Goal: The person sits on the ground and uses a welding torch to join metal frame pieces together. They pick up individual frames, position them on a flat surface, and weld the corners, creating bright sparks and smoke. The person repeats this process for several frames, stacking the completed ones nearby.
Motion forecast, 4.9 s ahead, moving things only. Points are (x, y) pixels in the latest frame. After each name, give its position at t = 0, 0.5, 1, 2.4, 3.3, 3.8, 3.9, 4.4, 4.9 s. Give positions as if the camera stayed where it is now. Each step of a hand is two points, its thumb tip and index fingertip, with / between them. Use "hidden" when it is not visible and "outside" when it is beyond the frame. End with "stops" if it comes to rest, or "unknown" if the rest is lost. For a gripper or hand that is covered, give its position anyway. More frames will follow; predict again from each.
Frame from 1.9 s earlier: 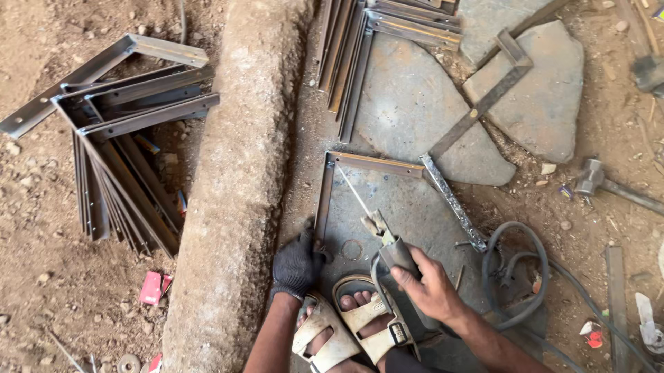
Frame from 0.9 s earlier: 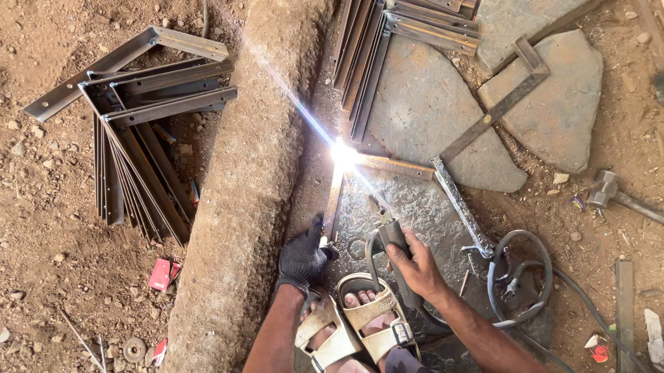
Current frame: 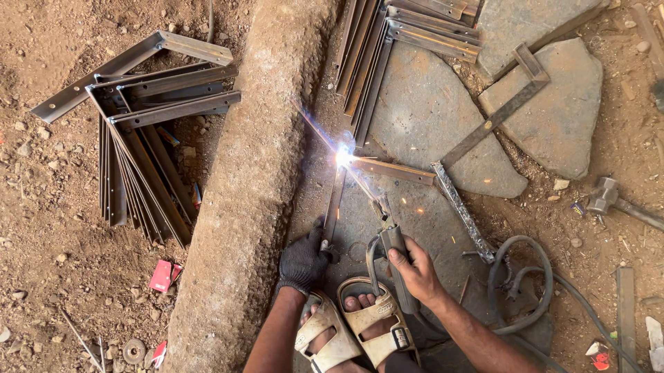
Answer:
welding electrode holder with rod: (393, 245) (392, 245) (389, 246) (389, 250) (386, 248) (384, 249) (381, 251) stops
right hand: (391, 252)/(387, 243) (389, 252)/(386, 243) (387, 254)/(383, 248) (387, 259)/(387, 243) (385, 257)/(388, 237) (380, 259)/(386, 238) stops

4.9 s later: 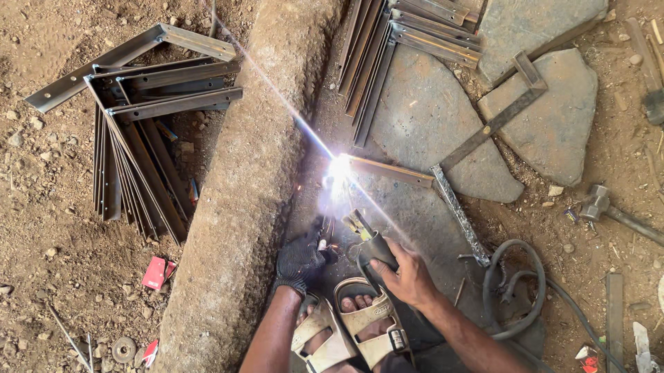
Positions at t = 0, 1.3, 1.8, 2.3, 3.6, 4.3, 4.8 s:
welding electrode holder with rod: (377, 252) (381, 249) (384, 248) (397, 248) (513, 290) (494, 268) (493, 255)
L-shaped steel bracket: (340, 165) (346, 164) (347, 164) (346, 164) (467, 178) (460, 176) (454, 177)
left hand: (325, 245)/(319, 220) (323, 246)/(321, 224) (329, 245)/(323, 228) (330, 251)/(322, 220) (426, 249)/(426, 249) (411, 245)/(416, 245) (410, 246)/(412, 245)
right hand: (374, 262)/(379, 240) (378, 261)/(383, 239) (379, 260)/(386, 236) (393, 258)/(398, 235) (505, 301)/(508, 287) (490, 277)/(488, 264) (488, 262)/(486, 248)

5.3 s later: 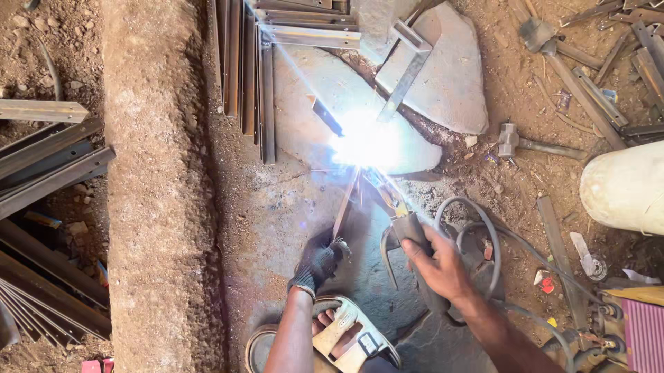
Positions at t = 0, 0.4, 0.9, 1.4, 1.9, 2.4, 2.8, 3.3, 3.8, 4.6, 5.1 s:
welding electrode holder with rod: (410, 233) (413, 233) (413, 233) (413, 234) (415, 234) (424, 229) (421, 232) (419, 232) (418, 231) (419, 230) (452, 229)
L-shaped steel bracket: (361, 161) (363, 160) (363, 159) (363, 160) (364, 158) (364, 156) (365, 158) (365, 157) (365, 156) (366, 156) (350, 145)
left hand: (339, 246)/(344, 239) (346, 239)/(346, 232) (346, 244)/(346, 242) (346, 245)/(349, 236) (346, 243)/(350, 247) (349, 248)/(351, 245) (346, 246)/(351, 248) (348, 245)/(351, 248) (348, 244)/(350, 244) (348, 240)/(348, 246) (349, 235)/(338, 224)
right hand: (407, 245)/(407, 226) (410, 246)/(407, 231) (411, 243)/(409, 227) (410, 245)/(408, 225) (411, 245)/(410, 226) (419, 242)/(417, 233) (417, 244)/(414, 234) (416, 243)/(412, 233) (416, 241)/(417, 217) (417, 241)/(416, 216) (446, 236)/(451, 225)

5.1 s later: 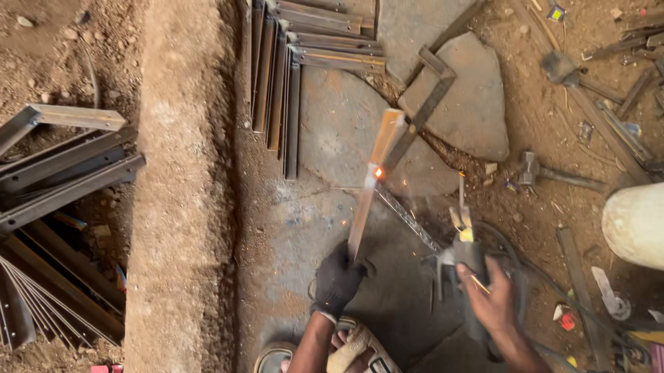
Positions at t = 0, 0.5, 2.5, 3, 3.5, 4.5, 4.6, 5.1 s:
welding electrode holder with rod: (469, 261) (471, 245) hidden hidden (441, 232) (473, 262) (483, 254) (383, 266)
L-shaped steel bracket: (375, 173) (293, 51) (279, 64) stops
L-shaped steel bracket: (4, 223) (4, 223) outside outside outside (305, 202) stops
left hand: (366, 260)/(356, 248) (316, 144)/(275, 128) (62, 313)/(29, 336) (45, 325)/(38, 347) (20, 346)/outside (302, 274)/(290, 264) (301, 273)/(289, 263) (296, 276)/(292, 268)
right hand: (463, 267)/(467, 257) (466, 256)/(484, 242) unknown

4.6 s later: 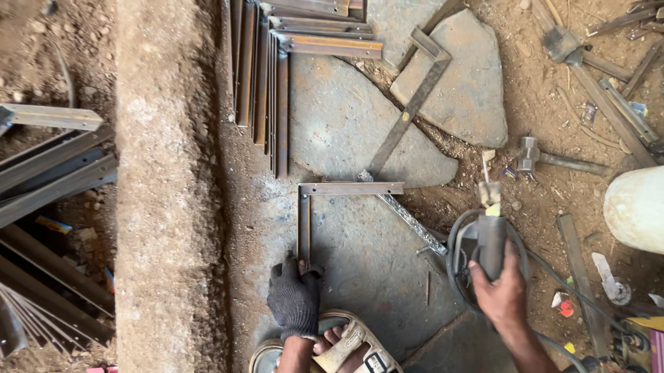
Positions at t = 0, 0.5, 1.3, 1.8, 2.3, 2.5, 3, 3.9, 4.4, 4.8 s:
welding electrode holder with rod: (491, 236) (386, 252) (369, 259) (361, 257) (360, 259) (355, 255) (353, 255) (352, 255) stops
L-shaped steel bracket: (305, 191) (305, 192) (302, 194) (302, 196) (299, 197) stops
left hand: (304, 262)/(292, 252) (299, 265)/(295, 257) (294, 264)/(299, 273) (295, 263)/(296, 270) (301, 270)/(298, 266) (301, 272)/(302, 274) (298, 271)/(294, 264) (299, 272)/(297, 273) (297, 269)/(293, 264) (296, 268)/(292, 260)
right hand: (472, 265)/(504, 238) (392, 295)/(394, 252) (372, 297)/(378, 253) (363, 294)/(368, 253) (362, 296)/(367, 255) (357, 292)/(361, 253) (354, 290)/(360, 252) (354, 290)/(360, 252) (352, 290)/(356, 252) (351, 292)/(354, 255)

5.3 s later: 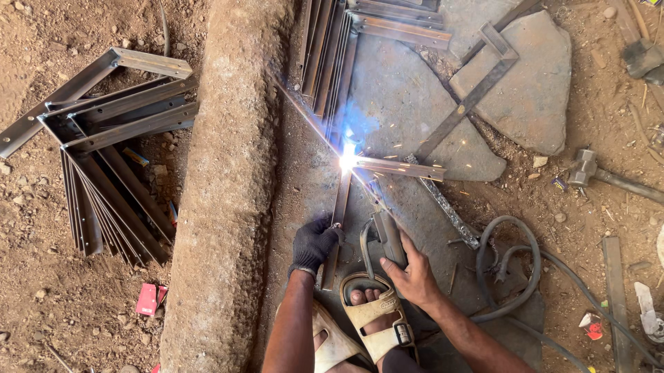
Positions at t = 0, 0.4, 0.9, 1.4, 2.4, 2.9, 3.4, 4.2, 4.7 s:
welding electrode holder with rod: (388, 231) (383, 233) (378, 235) (422, 238) (421, 243) (386, 243) (370, 241) (365, 238) (365, 238)
L-shaped steel bracket: (348, 164) (346, 163) (347, 164) (346, 166) (321, 166) (318, 170) (316, 173) stops
left hand: (339, 229)/(335, 227) (338, 229)/(335, 228) (338, 230)/(336, 227) (337, 233)/(338, 241) (329, 238)/(310, 219) (328, 244)/(312, 223) (332, 249)/(313, 240) (332, 251)/(311, 233) (333, 249)/(310, 233)
right hand: (383, 260)/(395, 225) (380, 262)/(392, 231) (379, 264)/(393, 230) (414, 268)/(432, 231) (417, 275)/(430, 237) (394, 274)/(401, 235) (377, 270)/(382, 231) (372, 263)/(373, 228) (369, 262)/(373, 225)

